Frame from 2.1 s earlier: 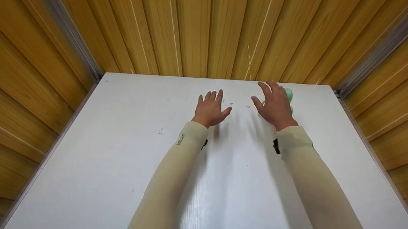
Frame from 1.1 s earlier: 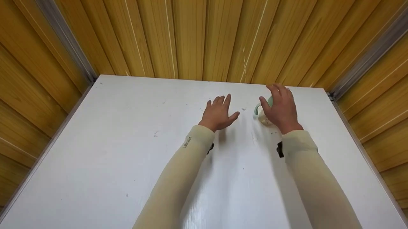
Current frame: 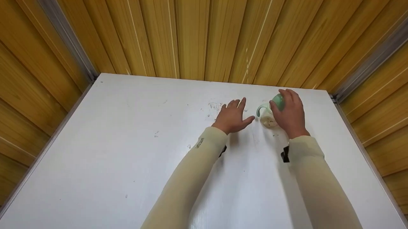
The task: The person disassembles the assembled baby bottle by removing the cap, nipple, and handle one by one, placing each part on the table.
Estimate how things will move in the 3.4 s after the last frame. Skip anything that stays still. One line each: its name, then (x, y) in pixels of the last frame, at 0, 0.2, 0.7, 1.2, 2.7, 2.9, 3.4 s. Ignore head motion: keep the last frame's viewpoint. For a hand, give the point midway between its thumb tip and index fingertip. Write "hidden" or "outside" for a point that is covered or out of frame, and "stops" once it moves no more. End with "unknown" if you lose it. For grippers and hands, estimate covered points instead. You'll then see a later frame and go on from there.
mint green bottle cap: (279, 101) (279, 101) (280, 101) (280, 101) (272, 107) (269, 108) (267, 108)
clear baby bottle with green handles: (268, 118) (268, 118) (268, 118) (268, 118) (267, 123) (264, 124) (260, 124)
left hand: (254, 110) (256, 110) (260, 110) (265, 111) (274, 117) (272, 117) (270, 117)
right hand: (278, 98) (279, 98) (281, 98) (282, 98) (274, 105) (271, 106) (268, 106)

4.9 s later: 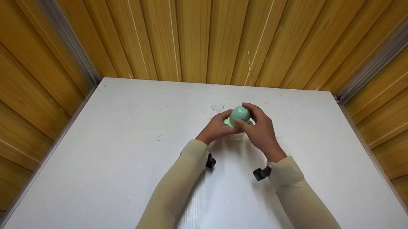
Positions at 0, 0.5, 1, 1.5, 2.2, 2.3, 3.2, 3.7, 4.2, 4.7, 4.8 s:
mint green bottle cap: (240, 116) (230, 117) (223, 118) (220, 120) (223, 121) (223, 121) (223, 123) (223, 124) (224, 125) stops
clear baby bottle with green handles: (237, 131) (227, 133) (220, 135) (218, 136) (220, 137) (219, 137) (220, 138) (220, 138) (221, 140) stops
left hand: (246, 123) (237, 125) (230, 125) (227, 127) (229, 129) (230, 129) (230, 130) (231, 131) (231, 135) stops
right hand: (242, 114) (233, 115) (224, 116) (219, 118) (221, 120) (221, 120) (221, 122) (222, 124) (222, 126) stops

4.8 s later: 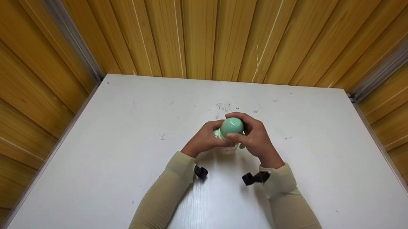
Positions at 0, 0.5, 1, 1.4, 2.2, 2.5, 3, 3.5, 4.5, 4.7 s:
mint green bottle cap: (232, 127) (234, 127) (237, 125) (240, 123) (245, 120) (248, 120) (250, 118) (252, 118) (254, 120) (255, 120)
right hand: (230, 128) (233, 126) (237, 124) (241, 121) (247, 117) (250, 116) (253, 115) (254, 115) stops

